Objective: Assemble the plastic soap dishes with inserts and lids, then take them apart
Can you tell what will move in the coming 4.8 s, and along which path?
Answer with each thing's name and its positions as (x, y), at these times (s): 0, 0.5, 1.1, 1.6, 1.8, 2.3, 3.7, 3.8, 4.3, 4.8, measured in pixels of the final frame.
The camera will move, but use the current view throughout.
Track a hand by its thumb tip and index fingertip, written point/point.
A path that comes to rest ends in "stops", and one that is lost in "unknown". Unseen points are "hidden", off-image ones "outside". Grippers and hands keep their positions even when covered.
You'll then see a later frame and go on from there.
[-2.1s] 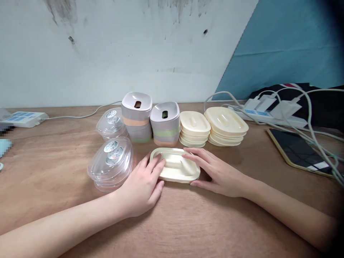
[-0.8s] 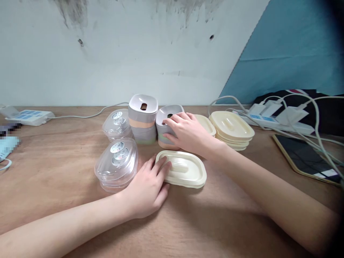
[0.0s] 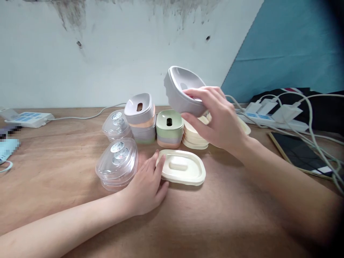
cream soap dish base: (181, 167) (175, 173) (178, 175) (183, 173) (182, 173) (182, 171) (182, 171) (182, 171) (181, 171) (180, 176)
lavender soap dish insert: (187, 92) (190, 162) (188, 163) (186, 168) (184, 168) (184, 166) (184, 167) (184, 167) (183, 168) (182, 174)
clear lid with sticker: (117, 158) (117, 158) (117, 158) (117, 158) (117, 158) (117, 158) (135, 150) (156, 144) (169, 156) (180, 166)
left hand: (164, 182)/(165, 157) (166, 181)/(166, 151) (164, 181)/(166, 150) (168, 182)/(164, 149) (167, 183)/(168, 157) (167, 183)/(166, 156) (144, 159)/(137, 132) (160, 168)/(153, 132) (168, 176)/(160, 145) (175, 186)/(174, 161)
right hand: (184, 116)/(181, 101) (201, 192)/(194, 173) (198, 187)/(184, 166) (202, 189)/(185, 175) (201, 188)/(184, 169) (196, 189)/(186, 152) (197, 188)/(187, 151) (198, 188)/(188, 149) (198, 187)/(191, 146) (198, 190)/(195, 142)

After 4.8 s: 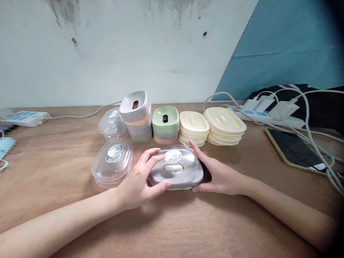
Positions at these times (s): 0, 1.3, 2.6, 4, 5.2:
lavender soap dish insert: (176, 171) (175, 172) (266, 152) (248, 140) (248, 140)
clear lid with sticker: (174, 163) (176, 164) (269, 145) (249, 133) (249, 133)
left hand: (169, 183)/(169, 158) (169, 187)/(176, 163) (165, 186)/(170, 164) unknown
right hand: (193, 187)/(190, 139) (194, 187)/(188, 157) (251, 157)/(284, 146) (178, 183)/(165, 166) (178, 183)/(166, 166)

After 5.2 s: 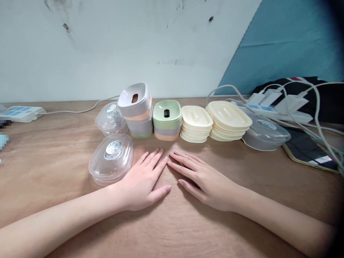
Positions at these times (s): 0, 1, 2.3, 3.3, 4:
cream soap dish base: (229, 115) (229, 115) (202, 146) (175, 166) (175, 166)
right hand: (180, 180)/(167, 163) (264, 115)/(260, 97) (227, 165)/(227, 165) (196, 183)/(182, 153) (196, 183)/(182, 154)

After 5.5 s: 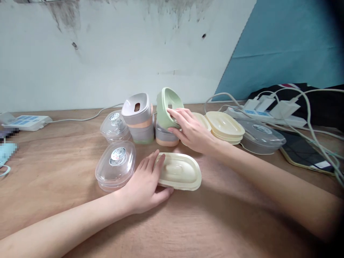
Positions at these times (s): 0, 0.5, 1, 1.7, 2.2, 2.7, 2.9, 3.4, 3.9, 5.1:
cream soap dish base: (178, 171) (178, 171) (178, 171) (175, 180) (177, 179) (179, 174) (180, 173) (179, 174) (178, 170) (177, 170)
green soap dish insert: (170, 108) (211, 138) (198, 146) (183, 166) (181, 166) (181, 167) (181, 167) (180, 167) (179, 165) (178, 165)
clear lid with sticker: (116, 162) (116, 162) (116, 162) (116, 162) (116, 162) (116, 162) (116, 162) (116, 162) (116, 162) (121, 158)
left hand: (170, 188)/(167, 156) (171, 189)/(168, 156) (171, 188)/(167, 155) (171, 185)/(163, 146) (171, 186)/(161, 146) (172, 186)/(163, 150) (171, 185)/(161, 149) (169, 186)/(165, 162) (166, 180)/(166, 163) (134, 158)/(122, 155)
right hand: (171, 128)/(165, 113) (210, 166)/(205, 147) (205, 170)/(199, 151) (203, 187)/(186, 173) (200, 187)/(184, 173) (200, 188)/(182, 170) (199, 188)/(182, 170) (200, 189)/(183, 172) (196, 186)/(183, 155) (196, 186)/(182, 154)

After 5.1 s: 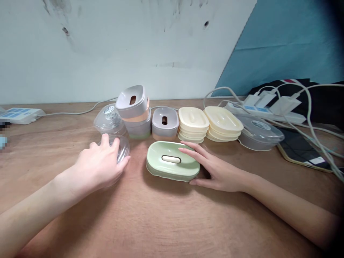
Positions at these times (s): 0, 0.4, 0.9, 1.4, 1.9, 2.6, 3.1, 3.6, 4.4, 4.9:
cream soap dish base: (172, 166) (172, 166) (172, 166) (171, 170) (171, 171) (173, 172) (180, 169) hidden hidden hidden
green soap dish insert: (173, 161) (173, 161) (174, 160) (172, 166) (172, 168) (173, 168) (182, 165) (260, 106) (252, 114) (264, 115)
clear lid with sticker: (114, 153) (131, 145) (146, 147) (164, 158) (171, 160) (173, 161) (182, 159) (264, 94) (255, 106) (267, 107)
left hand: (128, 153)/(116, 149) (145, 155)/(133, 132) (151, 159)/(146, 134) (168, 176)/(166, 146) (171, 182)/(175, 158) (168, 184)/(177, 163) (167, 182)/(157, 136) (164, 175)/(162, 139) stops
right hand: (191, 182)/(177, 149) (191, 181)/(181, 143) (191, 181)/(182, 144) (191, 185)/(183, 141) (192, 184)/(182, 142) (192, 184)/(184, 149) (196, 186)/(189, 149) (237, 121)/(281, 95) (237, 124)/(269, 105) (246, 128)/(281, 108)

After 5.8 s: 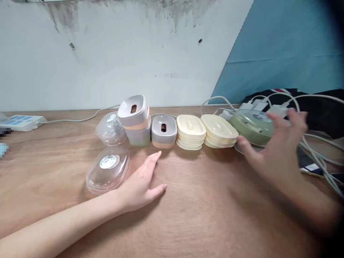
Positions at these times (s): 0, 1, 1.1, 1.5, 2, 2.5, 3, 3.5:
cream soap dish base: (220, 127) (220, 127) (220, 127) (220, 127) (220, 127) (216, 126) (219, 123) (170, 164)
left hand: (164, 185)/(162, 153) (167, 193)/(167, 166) (167, 193)/(167, 166) (167, 193)/(168, 167) (167, 193)/(167, 166) (166, 193)/(167, 166) (166, 193)/(167, 166) (158, 175)/(157, 146)
right hand: (230, 141)/(260, 114) (178, 188)/(166, 168) (178, 188)/(166, 168) (180, 188)/(166, 168) (184, 181)/(170, 170) (219, 141)/(215, 133) (223, 136)/(219, 133) (198, 181)/(185, 181)

